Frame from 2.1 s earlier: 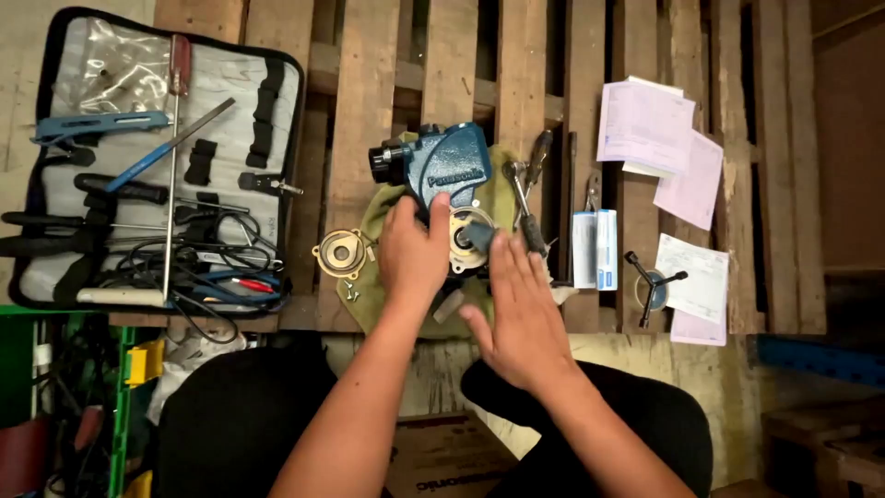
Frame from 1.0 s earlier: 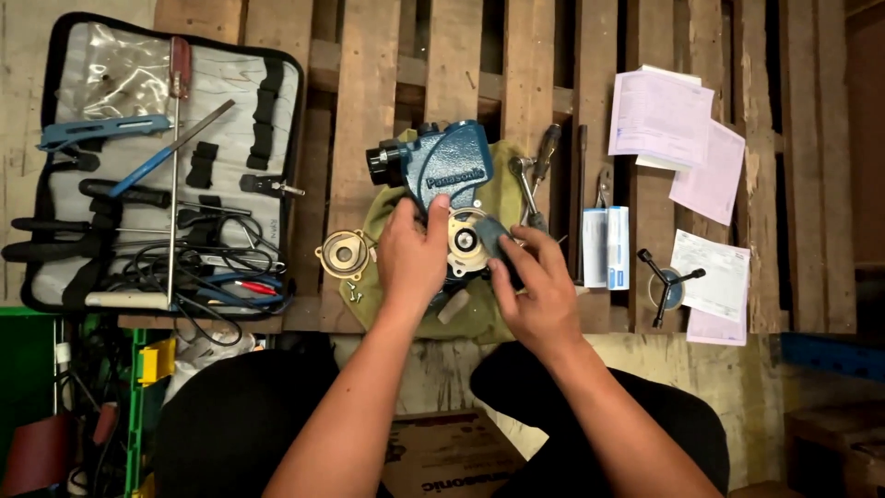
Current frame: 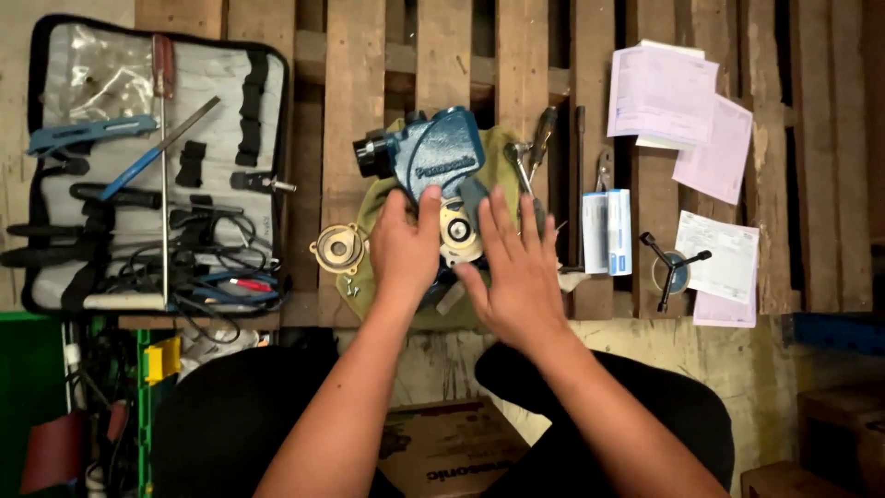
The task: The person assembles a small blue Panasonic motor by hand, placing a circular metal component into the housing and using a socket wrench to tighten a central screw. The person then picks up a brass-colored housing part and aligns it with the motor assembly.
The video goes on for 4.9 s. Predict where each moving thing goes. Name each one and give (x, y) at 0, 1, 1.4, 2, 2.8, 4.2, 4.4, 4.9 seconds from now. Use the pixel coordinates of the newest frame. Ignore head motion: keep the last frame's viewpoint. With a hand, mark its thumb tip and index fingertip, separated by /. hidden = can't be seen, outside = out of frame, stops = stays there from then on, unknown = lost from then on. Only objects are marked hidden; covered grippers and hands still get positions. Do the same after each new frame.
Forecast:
gray sandpaper strip: (474, 201) (476, 202) (468, 199) (484, 218) (532, 239) (486, 249) (495, 243) (448, 245)
left hand: (438, 190)/(421, 215) (442, 190)/(425, 212) (434, 190)/(423, 211) (439, 191)/(423, 215) (438, 193)/(425, 217) (434, 195)/(420, 218) (423, 187)/(426, 212) (415, 198)/(421, 221)
right hand: (455, 266)/(482, 203) (451, 270)/(485, 203) (457, 255)/(477, 193) (480, 266)/(487, 213) (524, 243)/(527, 228) (475, 253)/(501, 240) (486, 245)/(508, 226) (436, 237)/(457, 233)

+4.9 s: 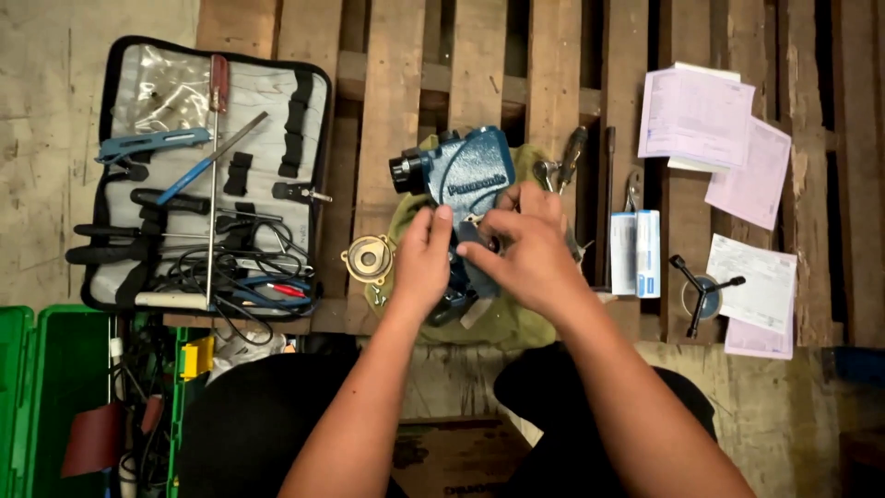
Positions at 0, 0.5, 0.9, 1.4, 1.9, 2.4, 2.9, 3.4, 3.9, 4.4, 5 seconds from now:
gray sandpaper strip: (477, 260) (477, 237) (468, 243) (461, 232) (481, 231) (480, 227) (482, 197) (479, 210) (477, 223) hidden hidden
left hand: (446, 213)/(450, 236) (447, 211)/(454, 230) (437, 211)/(448, 217) (440, 211)/(444, 210) (442, 214)/(453, 218) (441, 214)/(447, 214) (445, 212)/(442, 208) (450, 214)/(447, 240) (444, 213)/(449, 234) stops
right hand: (465, 252)/(487, 249) (462, 223)/(523, 170) (446, 246)/(505, 162) (442, 245)/(507, 149) (470, 212)/(537, 137) (468, 261)/(482, 212) (437, 286)/(464, 210) (419, 317)/(459, 240) (447, 307)/(455, 242) (454, 288)/(451, 239) (462, 294)/(461, 242)

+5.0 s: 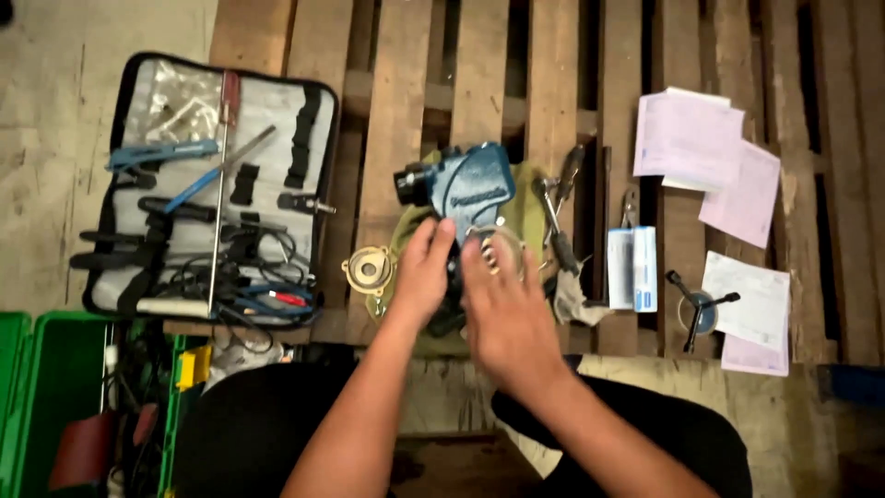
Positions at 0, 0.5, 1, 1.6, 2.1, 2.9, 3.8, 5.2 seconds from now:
gray sandpaper strip: hidden hidden hidden hidden (470, 224) hidden hidden (481, 251)
right hand: (467, 302)/(466, 250) (458, 315)/(449, 263) (458, 297)/(454, 246) (467, 303)/(459, 252) (469, 290)/(462, 240) (467, 293)/(456, 242) (544, 311)/(530, 315) (473, 294)/(460, 269)

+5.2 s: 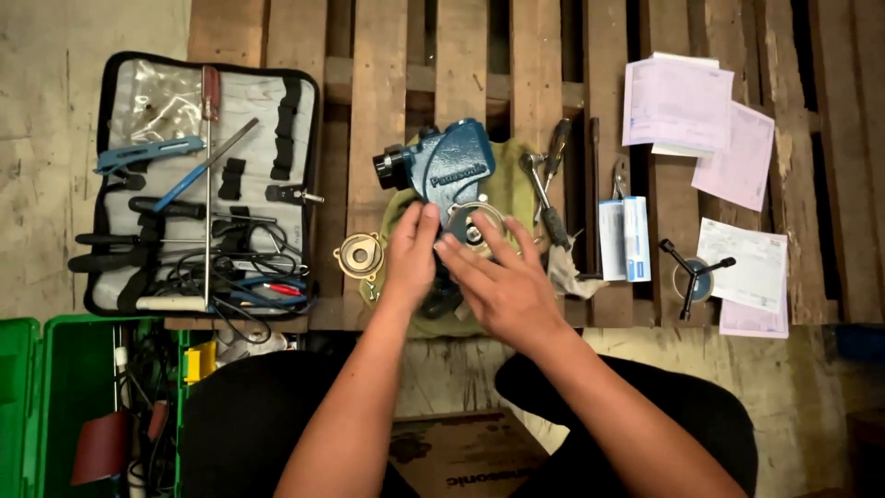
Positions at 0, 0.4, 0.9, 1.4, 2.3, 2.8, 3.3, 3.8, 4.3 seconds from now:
gray sandpaper strip: (458, 230) (531, 219) (468, 193) (488, 188) (461, 197) (470, 194) stops
left hand: (430, 210)/(438, 227) (434, 209)/(439, 226) (435, 209)/(438, 226) (431, 211)/(439, 226) (419, 210)/(437, 209) stops
right hand: (453, 273)/(439, 248) (530, 235)/(526, 237) (442, 242)/(436, 216) (464, 232)/(458, 206) (443, 252)/(429, 223) (460, 237)/(454, 198) (460, 231)/(455, 199) (463, 229)/(458, 197) (464, 236)/(454, 203)

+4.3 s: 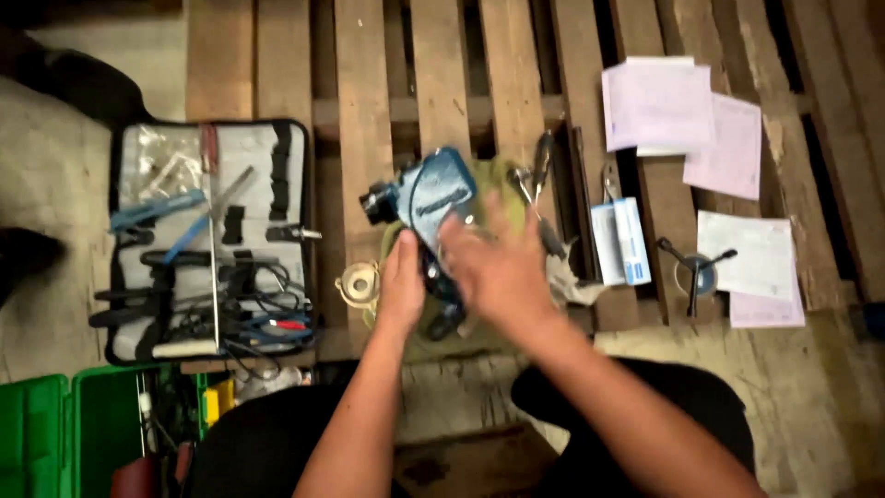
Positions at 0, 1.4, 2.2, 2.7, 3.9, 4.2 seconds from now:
gray sandpaper strip: (462, 217) (456, 221) (450, 225) (442, 231) (467, 215) (463, 219)
right hand: (453, 259)/(441, 228) (449, 263)/(435, 234) (445, 268)/(430, 240) (435, 284)/(421, 252) (451, 263)/(442, 246) (454, 263)/(442, 231)

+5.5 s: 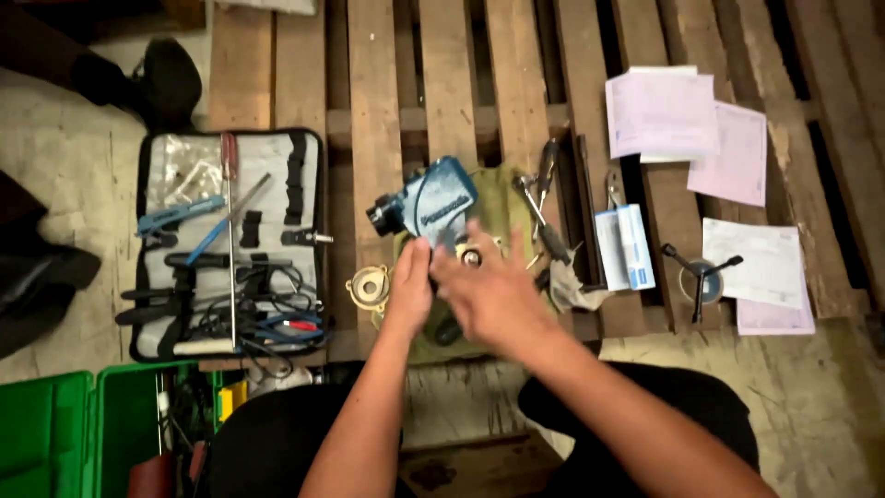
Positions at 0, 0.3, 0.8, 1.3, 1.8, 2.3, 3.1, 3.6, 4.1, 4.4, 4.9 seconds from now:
gray sandpaper strip: (447, 242) (540, 222) (573, 232) (453, 262) (448, 270) (437, 270) (440, 256) (440, 263) (442, 272) (439, 270) (440, 247)
left hand: (422, 241)/(438, 246) (420, 239)/(435, 252) (448, 238)/(443, 252) (436, 231)/(438, 255) stops
right hand: (445, 290)/(429, 268) (564, 220)/(553, 216) (544, 228)/(561, 231) (459, 279)/(444, 262) (446, 302)/(430, 276) (430, 330)/(431, 277) (427, 326)/(432, 267) (421, 335)/(430, 272) (427, 354)/(438, 284) (423, 350)/(437, 287) (419, 322)/(430, 260)

